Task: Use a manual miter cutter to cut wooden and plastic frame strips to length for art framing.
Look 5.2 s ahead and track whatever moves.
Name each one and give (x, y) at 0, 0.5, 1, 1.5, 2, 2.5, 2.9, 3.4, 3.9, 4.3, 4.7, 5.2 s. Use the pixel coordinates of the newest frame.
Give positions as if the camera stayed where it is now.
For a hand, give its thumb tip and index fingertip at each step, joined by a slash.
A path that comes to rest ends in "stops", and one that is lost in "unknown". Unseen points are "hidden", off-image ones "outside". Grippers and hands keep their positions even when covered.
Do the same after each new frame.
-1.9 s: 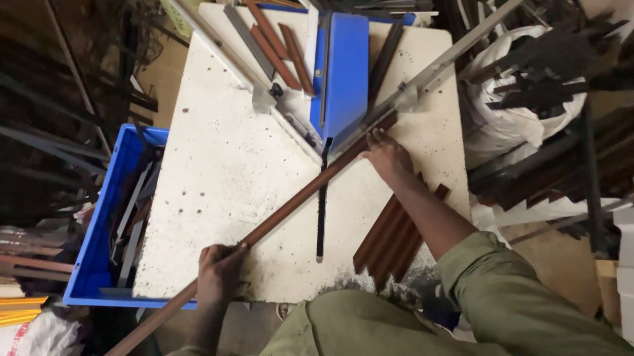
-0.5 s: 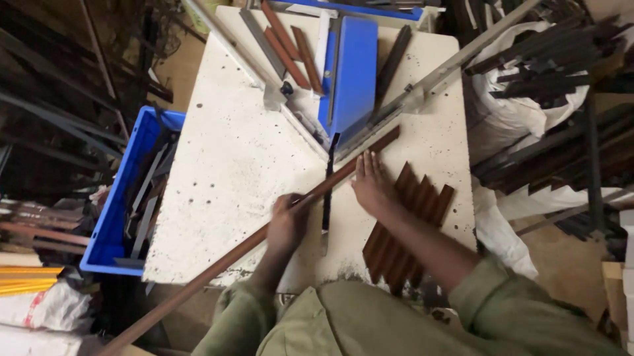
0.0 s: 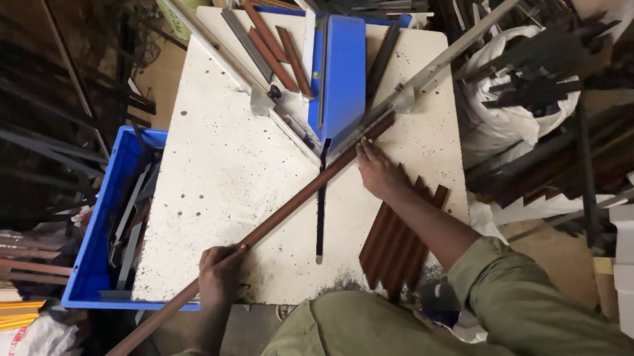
long brown frame strip: (253, 237) (221, 252) (178, 301) (243, 256) (248, 240) (212, 263) (174, 297) (264, 244) (227, 252) (204, 267) (160, 309) (252, 253)
short brown mitered piece: hidden hidden (369, 207) (377, 222) stops
left hand: (241, 256)/(245, 244) (247, 241)/(250, 233) (243, 253)/(246, 246) (298, 224)/(301, 215) (242, 253)/(247, 240) (246, 246)/(247, 239) (246, 249)/(251, 237) (297, 227)/(300, 214) (241, 250)/(246, 233) (247, 242)/(249, 231) (245, 250)/(248, 238) (299, 221)/(302, 208)
right hand: (359, 166)/(361, 142) (361, 152)/(366, 132) (357, 213)/(361, 194) (344, 189)/(352, 164) (357, 164)/(369, 137) (351, 160)/(368, 127) (354, 222)/(364, 187) (350, 179)/(363, 151) (351, 167)/(370, 136) (351, 156)/(374, 124) (352, 207)/(358, 177) (339, 185)/(354, 158)

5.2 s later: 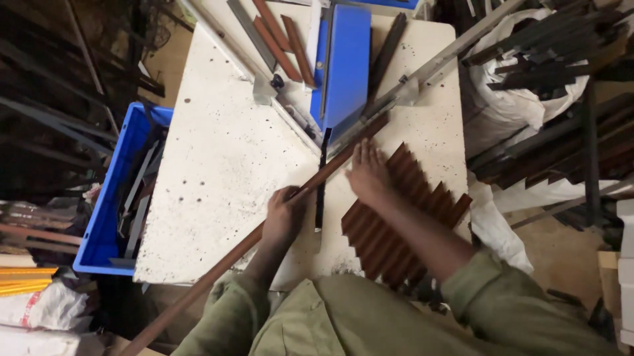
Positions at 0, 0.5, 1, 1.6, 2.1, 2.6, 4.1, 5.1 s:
long brown frame strip: (256, 235) (257, 217) (263, 205) (258, 235) (307, 182) (313, 172) (359, 145) (355, 130)
left hand: (302, 204)/(306, 191) (250, 229)/(252, 213) (256, 221)/(254, 208) (288, 217)/(289, 207) (270, 226)/(274, 214) (254, 227)/(257, 213) (267, 207)/(265, 194) (215, 232)/(204, 210)
right hand: (344, 170)/(359, 143) (353, 153)/(373, 124) (354, 143)/(379, 108) (346, 196)/(358, 167) (360, 153)/(370, 129) (353, 148)/(377, 115) (366, 153)/(376, 131) (355, 143)/(370, 129)

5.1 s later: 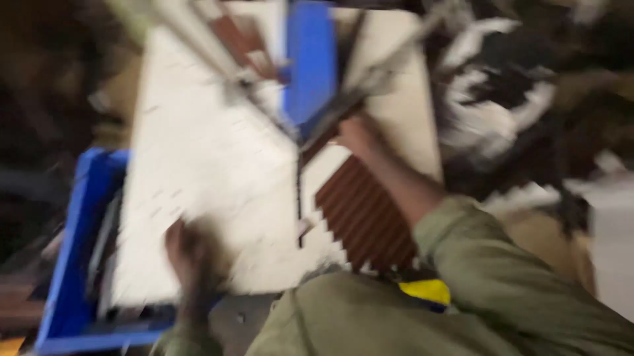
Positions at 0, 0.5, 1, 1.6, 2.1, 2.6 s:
long brown frame strip: (330, 131) (341, 167) (298, 199) (295, 217) (290, 217) (298, 219)
right hand: (331, 143)/(344, 129) (362, 146)/(355, 140) (336, 220)/(329, 198) (335, 238)/(330, 209) (345, 246)/(337, 218) (361, 249)/(351, 232)

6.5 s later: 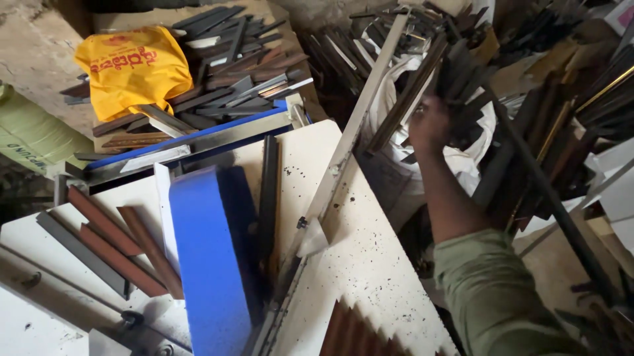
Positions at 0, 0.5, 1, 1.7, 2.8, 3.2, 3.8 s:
short brown mitered piece: (287, 345) (287, 345) (287, 345) (287, 345) (287, 345) (292, 348) outside
right hand: (418, 111)/(426, 100) (415, 196)/(413, 190) (513, 266)/(499, 253) (498, 276)/(499, 261) (333, 352)/(329, 328) (311, 313)/(300, 304) outside

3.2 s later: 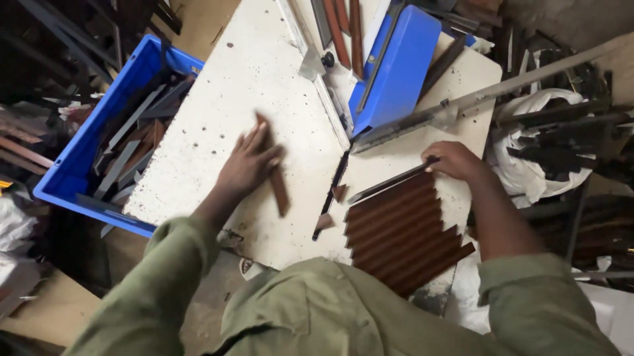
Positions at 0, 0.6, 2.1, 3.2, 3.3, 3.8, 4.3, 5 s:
long brown frame strip: (271, 165) (201, 180) stops
short brown mitered piece: (393, 201) (393, 201) (393, 201) (393, 201) (393, 201) (395, 214) (313, 160) (324, 124)
short brown mitered piece: (391, 193) (391, 193) (374, 168) (329, 114) (328, 112) (273, 191) (223, 153) (223, 153)
short brown mitered piece: (393, 182) (322, 142) (240, 190) (228, 145) stops
left hand: (277, 166)/(283, 147) (319, 151)/(321, 127) (267, 193)/(266, 180) (330, 135)/(322, 92) (330, 133)/(322, 91) (277, 211)/(283, 180) (321, 180)/(312, 156) (324, 133)/(320, 105)
right hand: (427, 172)/(424, 162) (412, 211)/(414, 199) (408, 179)/(408, 168) (453, 246)/(454, 235) (444, 241)/(444, 228) (433, 203)/(433, 193) (362, 209)/(362, 197) (436, 250)/(438, 239)

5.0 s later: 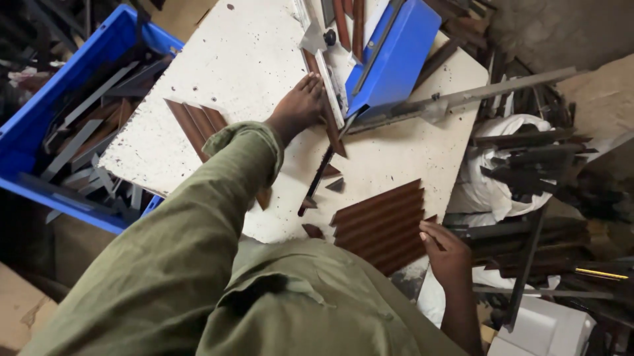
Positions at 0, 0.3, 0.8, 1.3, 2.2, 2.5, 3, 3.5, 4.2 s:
short brown mitered piece: (378, 212) (378, 212) (378, 212) (378, 212) (378, 212) (378, 211) (373, 180) (315, 123) (317, 106)
short brown mitered piece: (376, 201) (376, 201) (397, 192) (310, 129) (324, 98) (317, 108) (218, 160) (208, 136) (208, 136)
short brown mitered piece: (323, 104) (316, 98) (231, 165) (192, 153) stops
left hand: (322, 114)/(322, 84) (324, 123)/(318, 78) (264, 180)/(262, 156) (312, 142)/(307, 120) (325, 114)/(320, 79) (332, 117)/(324, 86) (253, 175)/(247, 149) (312, 124)/(314, 100) (322, 124)/(316, 83)
right hand: (422, 234)/(424, 224) (409, 203)/(410, 192) (427, 193)/(424, 179) (383, 210)/(386, 200) (424, 236)/(426, 227) (406, 207)/(404, 192) (406, 195)/(405, 183) (406, 222)/(409, 211) (411, 232)/(414, 219)

